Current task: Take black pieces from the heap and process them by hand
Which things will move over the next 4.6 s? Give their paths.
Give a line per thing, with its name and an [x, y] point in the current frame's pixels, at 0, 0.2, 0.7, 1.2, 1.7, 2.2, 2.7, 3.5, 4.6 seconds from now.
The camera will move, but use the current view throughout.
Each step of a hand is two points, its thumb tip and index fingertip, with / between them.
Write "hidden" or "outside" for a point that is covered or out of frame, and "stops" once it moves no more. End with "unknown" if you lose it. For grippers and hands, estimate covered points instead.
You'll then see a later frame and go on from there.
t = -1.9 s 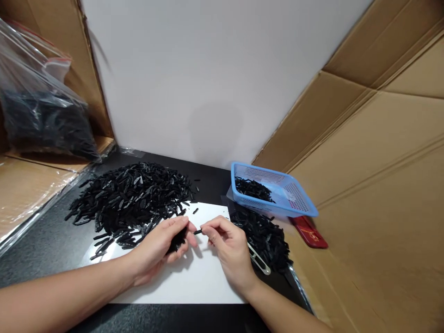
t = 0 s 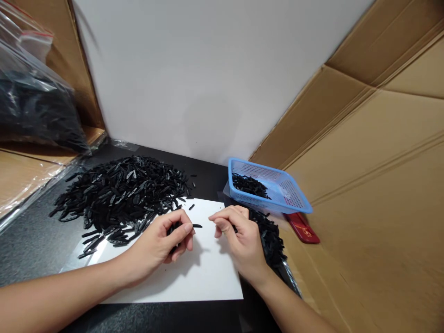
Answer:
handful of black pieces: [174, 231] [176, 232] [175, 237] [176, 243] [174, 238] [173, 242] [175, 241] [174, 237] [177, 241]
small black plastic strip: [196, 226] [198, 229] [198, 228] [204, 226] [205, 229] hidden hidden hidden hidden
small black plastic strip: hidden hidden hidden hidden [193, 228] [196, 229] [200, 230] [203, 226] hidden
left hand: [196, 221]/[188, 240] [198, 223]/[188, 241] [197, 222]/[190, 244] [193, 222]/[197, 220] [198, 220]/[191, 237] [199, 221]/[191, 231] [193, 217]/[196, 229] [196, 219]/[188, 234] [193, 238]/[186, 250]
right hand: [215, 216]/[209, 221] [205, 227]/[201, 228] [202, 231]/[197, 221] [205, 224]/[205, 227] [209, 222]/[208, 228] [198, 230]/[193, 227] [202, 228]/[199, 225] [205, 224]/[202, 226] [197, 237]/[194, 245]

